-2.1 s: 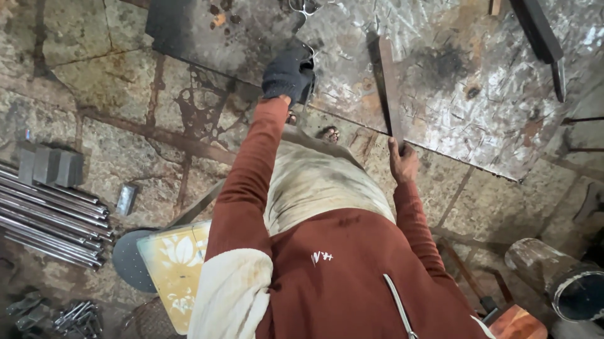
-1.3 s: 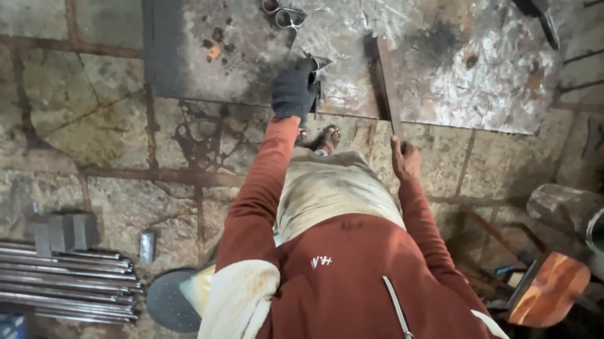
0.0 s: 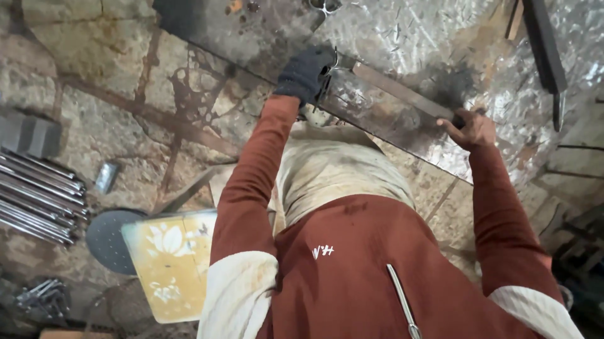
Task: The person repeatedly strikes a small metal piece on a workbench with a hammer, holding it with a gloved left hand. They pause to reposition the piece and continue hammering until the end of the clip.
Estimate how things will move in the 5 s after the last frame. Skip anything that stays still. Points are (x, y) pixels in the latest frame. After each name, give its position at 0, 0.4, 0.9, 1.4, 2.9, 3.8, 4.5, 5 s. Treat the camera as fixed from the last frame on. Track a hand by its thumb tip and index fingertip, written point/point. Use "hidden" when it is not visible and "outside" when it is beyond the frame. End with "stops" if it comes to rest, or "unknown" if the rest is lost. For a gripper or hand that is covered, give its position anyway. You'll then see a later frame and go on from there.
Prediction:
long flat steel lever bar: (427, 105) (436, 88) (424, 89) (415, 113) (424, 83) (407, 104) (400, 114) (396, 116)
left hand: (324, 67)/(333, 56) (325, 77)/(334, 68) (330, 75)/(336, 65) (327, 80)/(334, 67) (328, 64)/(344, 35) (326, 67)/(338, 36) (326, 69)/(338, 31) (327, 70)/(341, 32)
right hand: (439, 123)/(457, 113) (454, 101)/(463, 87) (445, 102)/(454, 95) (428, 131)/(437, 121) (428, 88)/(437, 90) (413, 117)/(420, 116) (408, 124)/(411, 128) (390, 125)/(409, 130)

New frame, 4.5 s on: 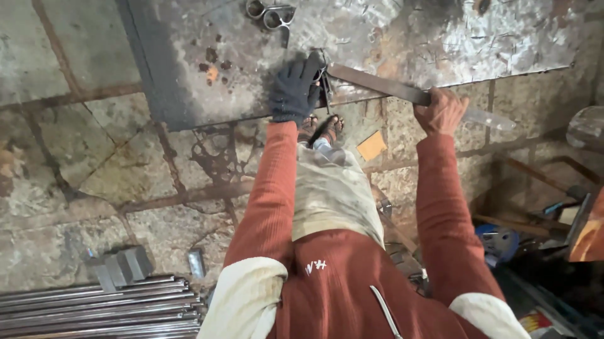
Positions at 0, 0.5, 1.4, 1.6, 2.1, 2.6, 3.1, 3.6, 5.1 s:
long flat steel lever bar: (412, 94) (408, 98) (379, 136) (368, 145) (342, 149) (347, 153) stops
small curved metal strip: (320, 69) (322, 71) (321, 73) (320, 73) (309, 58) stops
left hand: (318, 90)/(313, 56) (319, 91)/(316, 55) (317, 93)/(315, 59) (315, 94)/(313, 60) (317, 98)/(319, 67) (334, 124)/(350, 114) (337, 128)/(353, 116) (340, 133)/(356, 121) (338, 134)/(352, 128)
right hand: (424, 100)/(429, 104) (405, 110)/(428, 106) (374, 145)/(390, 156) (361, 152)/(378, 166) (336, 156)/(348, 171) (345, 168)/(355, 180) (343, 168)/(351, 183) (345, 169)/(354, 183) (345, 168)/(356, 180)

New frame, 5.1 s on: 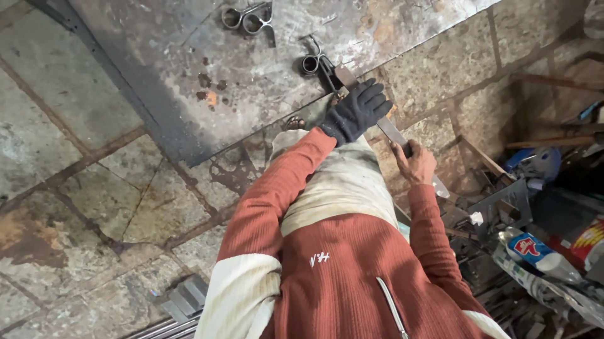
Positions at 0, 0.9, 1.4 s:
left hand: (376, 114)/(389, 103) (364, 87)/(374, 73) (367, 85)/(368, 86)

